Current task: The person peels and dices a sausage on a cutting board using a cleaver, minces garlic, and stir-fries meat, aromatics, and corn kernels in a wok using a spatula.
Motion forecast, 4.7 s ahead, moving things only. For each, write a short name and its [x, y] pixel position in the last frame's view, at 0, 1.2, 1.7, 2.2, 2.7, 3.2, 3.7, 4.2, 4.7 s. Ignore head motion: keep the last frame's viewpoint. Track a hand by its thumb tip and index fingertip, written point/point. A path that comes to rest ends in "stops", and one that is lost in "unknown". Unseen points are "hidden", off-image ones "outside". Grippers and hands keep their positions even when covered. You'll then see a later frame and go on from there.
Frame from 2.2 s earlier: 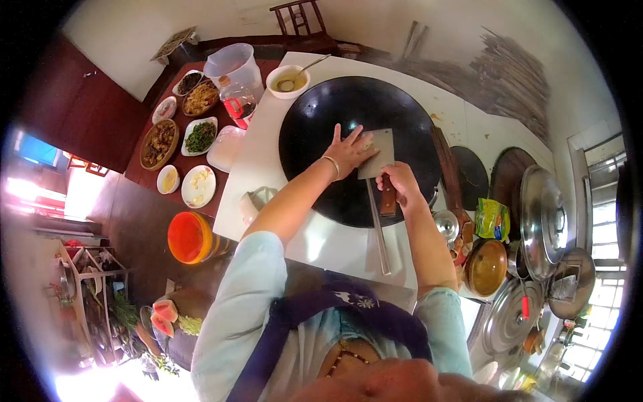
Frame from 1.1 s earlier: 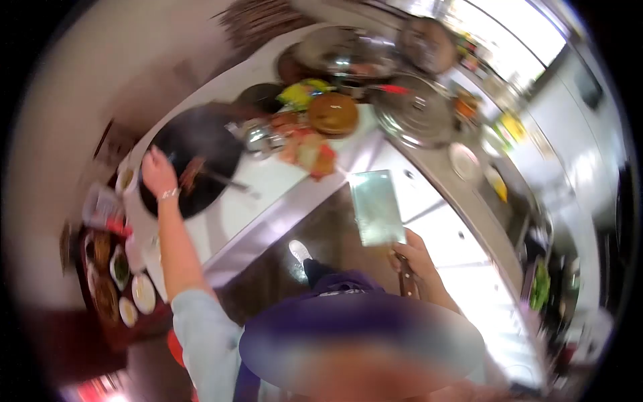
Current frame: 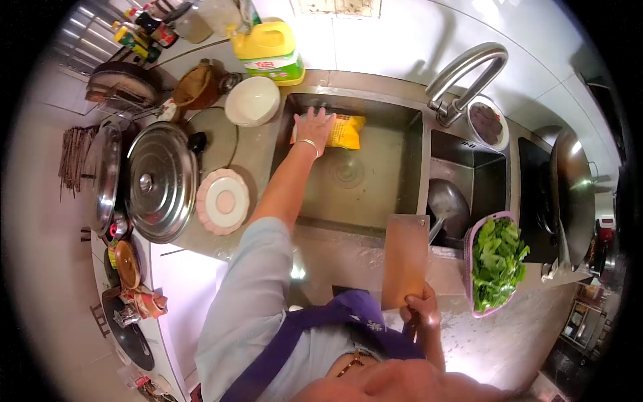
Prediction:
steel cleaver with wooden handle: [405, 265] [391, 221] [238, 393] outside outside outside outside outside outside
yellow bag of corn kernels: [335, 131] [281, 172] [192, 400] outside outside outside outside outside outside
left hand: [318, 140]/[333, 113] [271, 199]/[286, 172] outside/[188, 389] outside outside outside outside outside outside
right hand: [410, 297]/[405, 288] [404, 256]/[400, 242] [246, 390]/[236, 380] outside outside outside outside outside outside

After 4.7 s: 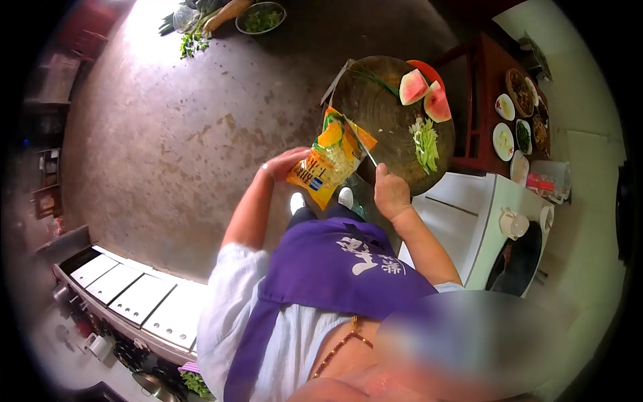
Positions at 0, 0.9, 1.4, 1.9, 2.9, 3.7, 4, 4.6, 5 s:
steel cleaver with wooden handle: [360, 142] [358, 139] [342, 107] [361, 100] [373, 115] stops
yellow bag of corn kernels: [332, 159] [336, 165] [334, 165] [339, 161] [317, 203] [293, 243] [317, 241] [461, 258] [505, 282]
left hand: [309, 150]/[316, 154] [349, 154]/[334, 141] [351, 156]/[340, 134] [342, 154]/[337, 141] [336, 198]/[339, 182] [314, 253]/[320, 233] [338, 246]/[340, 229] [480, 249]/[474, 241] [496, 276]/[495, 257]
right hand: [380, 180]/[381, 173] [377, 181]/[378, 170] [359, 140]/[366, 133] [388, 131]/[383, 113] [366, 178]/[366, 188] [357, 256]/[360, 266] [398, 236]/[389, 239] [424, 277]/[450, 260] [482, 304]/[498, 291]

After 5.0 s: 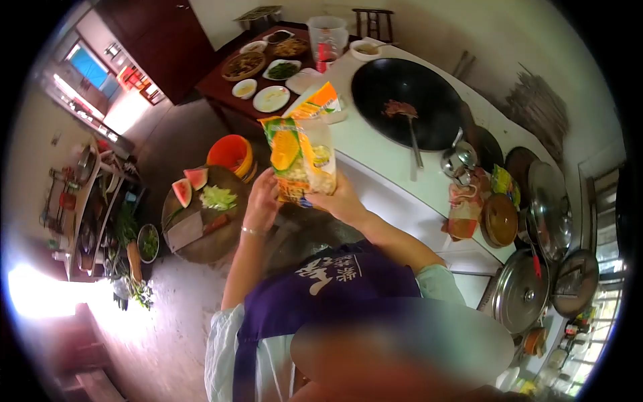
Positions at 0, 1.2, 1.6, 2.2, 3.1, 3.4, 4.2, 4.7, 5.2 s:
yellow bag of corn kernels: [301, 157] [256, 115] [249, 114] [253, 114] [246, 109] [248, 112] [256, 98] [271, 100] [317, 76]
long metal spatula: [414, 139] [440, 118] [432, 102] [428, 112] [434, 108] [431, 111] [406, 102] [407, 137] [408, 141]
left hand: [271, 178]/[278, 168] [252, 123]/[265, 117] [243, 125]/[256, 117] [244, 123]/[259, 115] [233, 117]/[247, 109] [235, 121]/[249, 113] [240, 105]/[256, 94] [248, 103]/[265, 93] [284, 77]/[300, 78]
right hand: [309, 197]/[311, 168] [455, 97]/[454, 106] [440, 92]/[440, 98] [444, 97]/[435, 105] [446, 80]/[445, 93] [442, 88]/[441, 98] [412, 115]/[411, 114] [413, 160]/[405, 157] [351, 60]/[349, 54]

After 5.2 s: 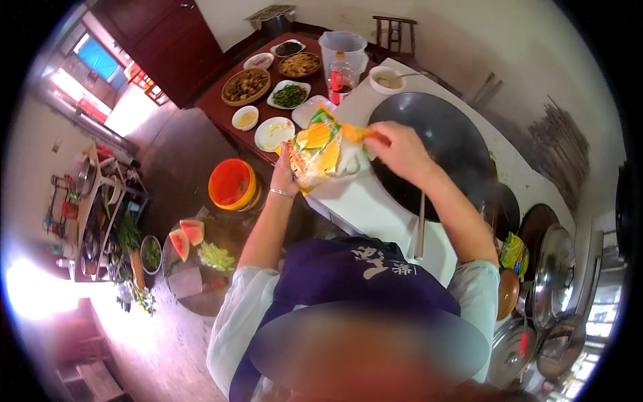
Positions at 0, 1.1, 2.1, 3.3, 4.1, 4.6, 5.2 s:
yellow bag of corn kernels: [323, 151] [412, 104] [415, 99] [390, 101] [274, 164] [246, 183] [244, 183]
long metal spatula: [421, 213] [421, 213] [421, 213] [421, 213] [453, 188] hidden hidden
left hand: [283, 143]/[304, 140] [407, 86]/[390, 82] [405, 78]/[393, 75] [366, 98]/[384, 98] [267, 174]/[277, 171] [247, 191]/[256, 186] [242, 193]/[252, 187]
right hand: [370, 144]/[369, 130] [453, 128]/[453, 130] [464, 120]/[465, 122] [449, 129]/[453, 129] [460, 180]/[457, 182] [464, 181]/[469, 179] [476, 178]/[478, 174]

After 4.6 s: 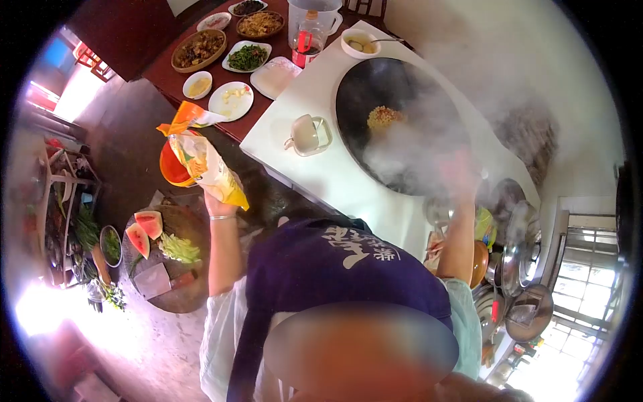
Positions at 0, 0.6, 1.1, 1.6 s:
left hand: [205, 173]/[216, 167] [200, 174]/[210, 167] [197, 167]/[209, 157] [193, 171]/[204, 159]
right hand: [444, 158]/[448, 156] [457, 157]/[458, 152] [442, 150]/[443, 145] [462, 137]/[453, 144]

